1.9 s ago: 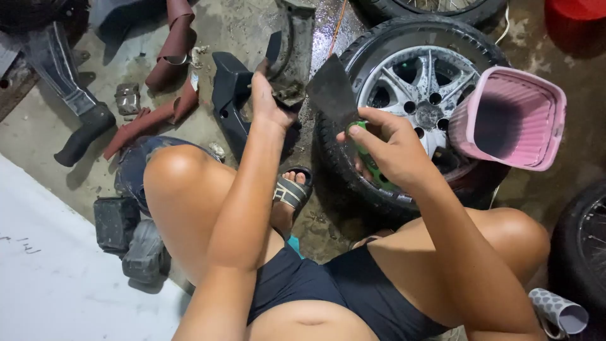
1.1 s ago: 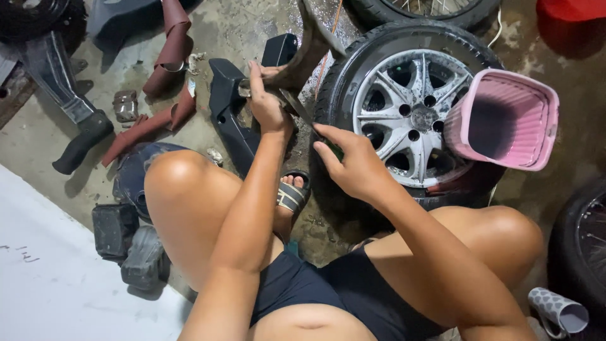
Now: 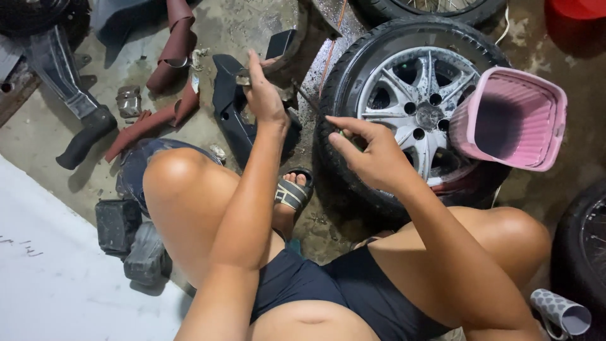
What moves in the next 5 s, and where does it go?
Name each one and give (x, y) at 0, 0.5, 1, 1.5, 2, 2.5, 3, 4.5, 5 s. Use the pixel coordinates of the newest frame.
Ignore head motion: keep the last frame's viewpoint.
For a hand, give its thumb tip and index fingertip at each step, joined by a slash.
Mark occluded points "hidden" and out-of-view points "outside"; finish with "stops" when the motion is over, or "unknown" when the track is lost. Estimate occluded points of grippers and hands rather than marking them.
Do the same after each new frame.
putty knife with green handle: (324, 117) (334, 125) (339, 122) (343, 129) (338, 127) (340, 176) (345, 171) (336, 163) (340, 158)
dirty curved metal bracket: (296, 49) (324, 59) (347, 75) (349, 80) (335, 90) (329, 134) (342, 129) (332, 122) (346, 131)
left hand: (247, 56)/(281, 65) (260, 45)/(293, 69) (291, 65)/(321, 85) (291, 75)/(312, 94) (281, 77)/(301, 95) (284, 124)/(306, 140) (295, 124)/(320, 135) (282, 118)/(315, 126) (299, 122)/(323, 133)
right hand: (333, 136)/(325, 120) (344, 147)/(336, 123) (347, 148)/(335, 125) (351, 156)/(337, 134) (342, 150)/(336, 132) (348, 188)/(345, 178) (349, 178)/(340, 166) (346, 176)/(336, 163) (342, 177)/(338, 164)

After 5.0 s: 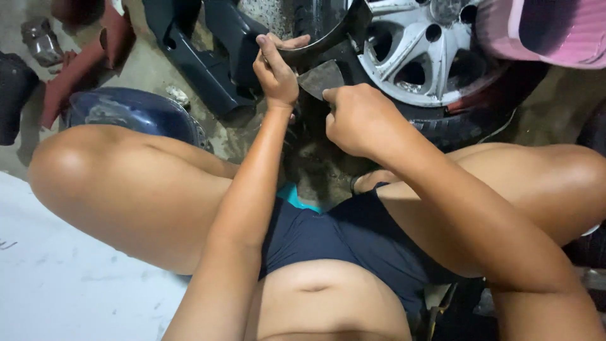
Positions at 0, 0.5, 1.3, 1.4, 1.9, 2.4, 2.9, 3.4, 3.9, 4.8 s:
putty knife with green handle: (328, 87) (332, 87) (332, 87) (334, 90) (332, 91) (328, 91) (339, 95) (332, 98) (329, 97) (329, 94)
dirty curved metal bracket: (331, 45) (335, 50) (338, 52) (341, 52) (340, 54) (333, 50) (331, 49) (328, 55) stops
left hand: (261, 40)/(300, 52) (276, 41)/(309, 53) (286, 45)/(310, 62) (288, 45)/(320, 63) (286, 44)/(313, 64) (272, 44)/(301, 59) (265, 43)/(292, 61) (289, 54)/(293, 67) (294, 55)/(297, 69) (292, 54)/(297, 71)
right hand: (333, 115)/(326, 95) (341, 116)/(337, 118) (343, 113)/(339, 112) (346, 117)/(346, 119) (342, 120)/(340, 124) (338, 118)/(335, 123) (344, 116)/(338, 99) (340, 122)/(332, 102) (340, 123)/(333, 120) (339, 118)/(328, 105)

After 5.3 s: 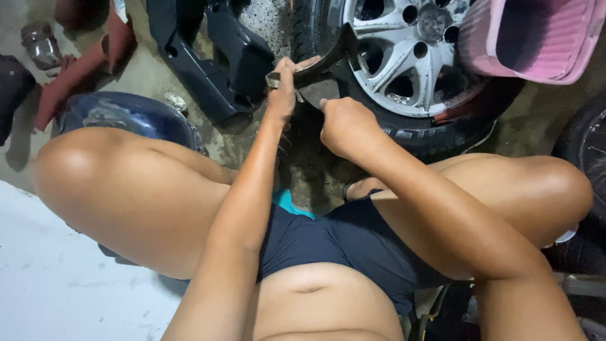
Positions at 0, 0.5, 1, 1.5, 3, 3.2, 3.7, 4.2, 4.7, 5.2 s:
putty knife with green handle: (325, 98) (338, 102) (322, 104) (319, 105) (323, 99) (323, 100) (332, 91) (370, 87) (362, 82) (367, 61)
dirty curved metal bracket: (327, 63) (325, 57) (325, 56) (331, 65) (337, 61) (340, 60) (326, 52) (315, 28) (301, 15) (267, 1)
left hand: (289, 64)/(292, 78) (288, 58)/(297, 59) (264, 39)/(301, 63) (257, 44)/(310, 58) (263, 41)/(322, 53) (265, 39)/(323, 55) (251, 38)/(298, 57) (203, 15)/(293, 21) (178, 20)/(279, 16) (207, 6)/outside
right hand: (335, 125)/(327, 116) (348, 109)/(338, 105) (328, 113)/(321, 113) (325, 116)/(320, 118) (327, 107)/(330, 117) (329, 111)/(329, 116) (336, 101)/(332, 110) (383, 103)/(362, 96) (376, 93)/(348, 88) (386, 83)/(355, 67)

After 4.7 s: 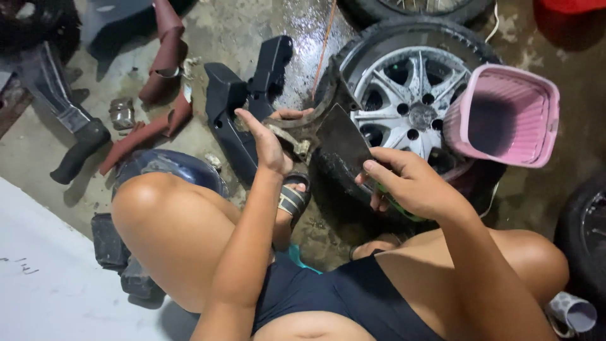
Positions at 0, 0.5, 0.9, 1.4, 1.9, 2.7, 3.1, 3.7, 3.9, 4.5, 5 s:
putty knife with green handle: (360, 157) (361, 144) (358, 163) (345, 170) (346, 172) (339, 170) (342, 164) (316, 152) (315, 158) (342, 170) (348, 152)
dirty curved metal bracket: (319, 112) (297, 102) (292, 103) (305, 118) (321, 124) (321, 126) (325, 115) (292, 111) (298, 109) (304, 118) (311, 118)
left hand: (238, 111)/(304, 111) (258, 104)/(282, 95) (276, 106)/(273, 96) (276, 130)/(288, 135) (297, 131)/(308, 139) (302, 127)/(304, 136) (294, 120)/(302, 127) (257, 123)/(273, 128) (263, 128)/(276, 135) (268, 118)/(268, 124) (277, 114)/(281, 120)
right hand: (370, 166)/(350, 161) (374, 159)/(353, 148) (372, 184)/(357, 158) (351, 186)/(343, 171) (354, 181)/(348, 173) (345, 179)/(342, 172) (345, 171)/(341, 164) (318, 168)/(315, 155) (321, 164)/(317, 159) (326, 166)/(323, 161) (346, 147)/(342, 143)

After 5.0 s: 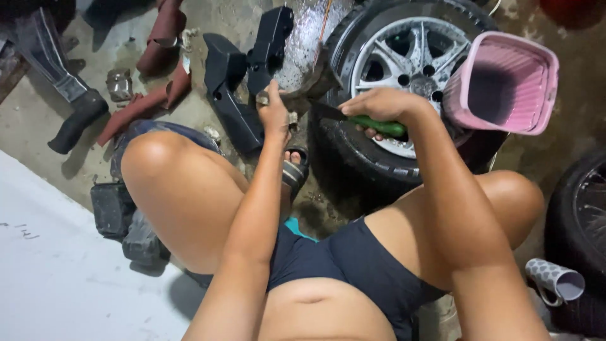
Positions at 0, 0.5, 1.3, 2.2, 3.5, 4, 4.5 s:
putty knife with green handle: (347, 117) (359, 110) (340, 131) (336, 130) (345, 129) (349, 129) (344, 132)
dirty curved metal bracket: (311, 87) (310, 89) (330, 106) (333, 108) stops
left hand: (277, 82)/(280, 89) (275, 85)/(288, 96) (309, 108)/(301, 122) (313, 107)/(300, 120) (312, 104)/(299, 118) (313, 106)/(302, 118) (310, 107)/(305, 119)
right hand: (346, 111)/(341, 109) (352, 103)/(350, 101) (344, 146)/(337, 137) (341, 139)/(336, 132) (350, 142)/(342, 134) (357, 141)/(351, 134) (351, 143)/(347, 130)

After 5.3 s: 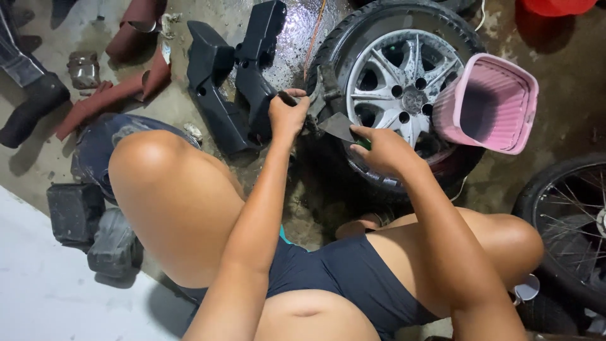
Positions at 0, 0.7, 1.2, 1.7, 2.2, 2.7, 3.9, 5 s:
putty knife with green handle: (347, 133) (363, 130) (387, 114) (379, 87) (372, 90) (369, 102) (342, 115) (343, 144)
dirty curved metal bracket: (319, 100) (320, 90) (311, 80) (344, 93) (348, 102) (340, 104) (314, 108) (307, 144)
left hand: (305, 102)/(304, 96) (302, 107)/(295, 98) (299, 95)/(294, 97) (327, 109)/(325, 116) (305, 77)/(292, 95) (355, 133)/(337, 87) (312, 111)/(297, 113) (311, 141)/(301, 134)
right hand: (356, 147)/(353, 129) (373, 147)/(368, 126) (388, 125)/(383, 108) (363, 82)/(372, 80) (365, 88)/(365, 85) (363, 103)/(363, 108) (347, 130)/(342, 115) (350, 155)/(344, 137)

